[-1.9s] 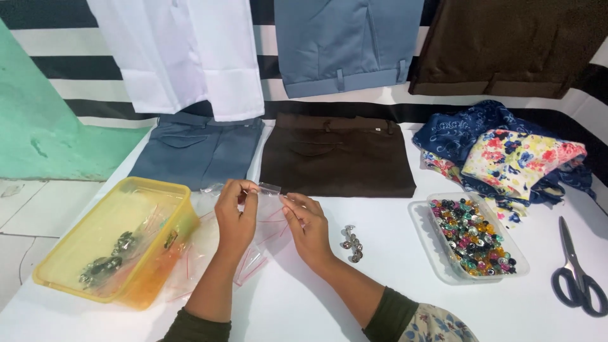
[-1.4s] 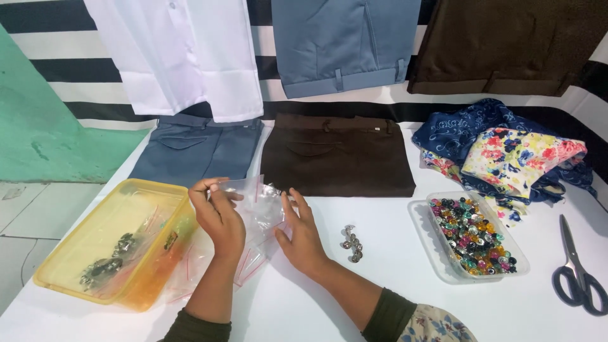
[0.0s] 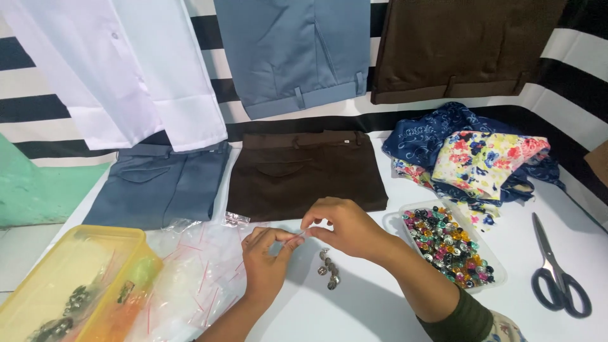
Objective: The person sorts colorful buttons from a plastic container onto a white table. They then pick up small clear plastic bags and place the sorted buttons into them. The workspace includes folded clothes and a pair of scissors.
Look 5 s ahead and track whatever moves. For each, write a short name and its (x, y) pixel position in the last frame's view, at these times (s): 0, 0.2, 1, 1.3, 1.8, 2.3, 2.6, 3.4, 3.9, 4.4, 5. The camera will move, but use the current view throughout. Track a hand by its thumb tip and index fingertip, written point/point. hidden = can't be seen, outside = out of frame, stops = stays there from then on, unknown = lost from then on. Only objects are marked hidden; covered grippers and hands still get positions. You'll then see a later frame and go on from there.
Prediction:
small clear zip bag: (290, 241) (288, 251) (300, 252) (301, 247) (297, 247) (297, 249) (292, 254) (300, 253) (293, 244) (289, 248) (292, 249)
silver metal button: (325, 251) (325, 251) hidden hidden (323, 255) (313, 226) (298, 241) hidden hidden hidden hidden
left hand: (299, 239)/(295, 242) (301, 242)/(289, 250) (324, 264)/(302, 234) (319, 257)/(302, 232) (320, 256)/(300, 229) (318, 256)/(300, 232) (312, 254)/(299, 234) (320, 255)/(302, 234) (307, 248)/(291, 226) (308, 250)/(291, 226) (314, 253)/(292, 224)
right hand: (307, 232)/(304, 233) (302, 240)/(303, 242) (309, 238)/(303, 226) (308, 241)/(305, 222) (329, 252)/(325, 257) (317, 224)/(314, 228) (302, 246)/(295, 245) (308, 245)/(306, 240) (308, 220)/(312, 229) (323, 246)/(317, 254) (318, 236)/(317, 241)

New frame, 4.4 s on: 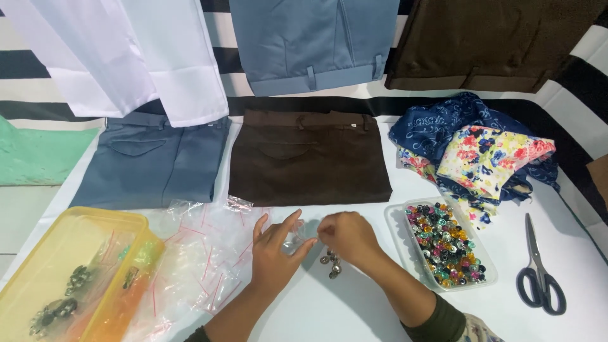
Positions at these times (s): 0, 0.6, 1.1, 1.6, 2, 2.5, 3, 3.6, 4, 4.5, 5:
silver metal button: hidden (331, 251) (327, 244) (308, 236) hidden hidden hidden hidden hidden hidden hidden
silver metal button: (324, 260) (324, 260) (324, 260) (324, 260) (324, 260) (322, 253) (313, 227) hidden hidden hidden hidden
silver metal button: hidden (334, 259) (334, 259) (334, 259) (334, 259) (334, 259) (334, 259) (332, 260) (316, 230) hidden hidden
silver metal button: hidden hidden (338, 264) (338, 264) (338, 264) (338, 264) (338, 264) (338, 264) (338, 264) (338, 264) (327, 237)
left hand: (314, 239)/(299, 216) (318, 241)/(300, 213) (318, 244)/(303, 214) (319, 245)/(308, 216) (320, 247)/(307, 221) (316, 246)/(305, 224) (321, 249)/(307, 224) stops
right hand: (326, 233)/(321, 240) (324, 225)/(322, 230) (330, 236)/(328, 243) (314, 239)/(313, 237) (332, 232)/(326, 232) (324, 252)/(325, 256) (317, 230)/(317, 228) (338, 257)/(336, 263) (321, 228)/(321, 229) (345, 257)/(338, 263) (330, 233)/(331, 238)

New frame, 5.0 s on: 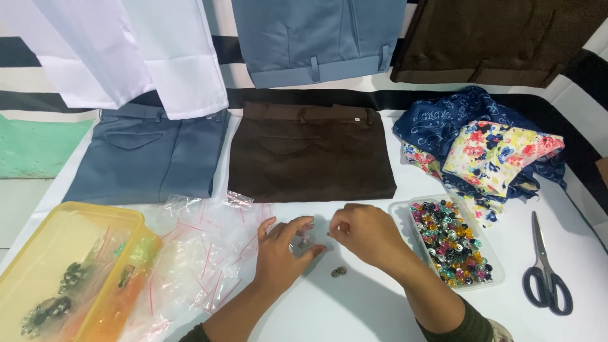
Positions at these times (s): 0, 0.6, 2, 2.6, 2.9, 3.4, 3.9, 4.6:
small clear zip bag: (302, 238) (306, 241) (306, 240) (305, 240) (307, 240) (301, 242) (267, 264) (138, 314)
silver metal button: (330, 234) (315, 238) hidden hidden hidden hidden hidden hidden
silver metal button: (335, 274) (335, 274) (315, 230) hidden hidden hidden hidden hidden
silver metal button: (342, 271) (342, 271) (342, 271) (341, 266) (322, 235) (311, 237) hidden hidden
left hand: (325, 248)/(310, 223) (320, 247)/(313, 226) (328, 250)/(314, 225) (324, 249)/(313, 224) (328, 251)/(313, 222) (323, 252)/(306, 218) (276, 260)/(279, 263) (157, 333)/(150, 318)
right hand: (333, 230)/(334, 235) (327, 235)/(324, 217) (323, 232)/(326, 233) (347, 261)/(346, 267) (328, 234)/(327, 236) (322, 238)/(318, 238) (273, 245)/(272, 249) (137, 296)/(141, 289)

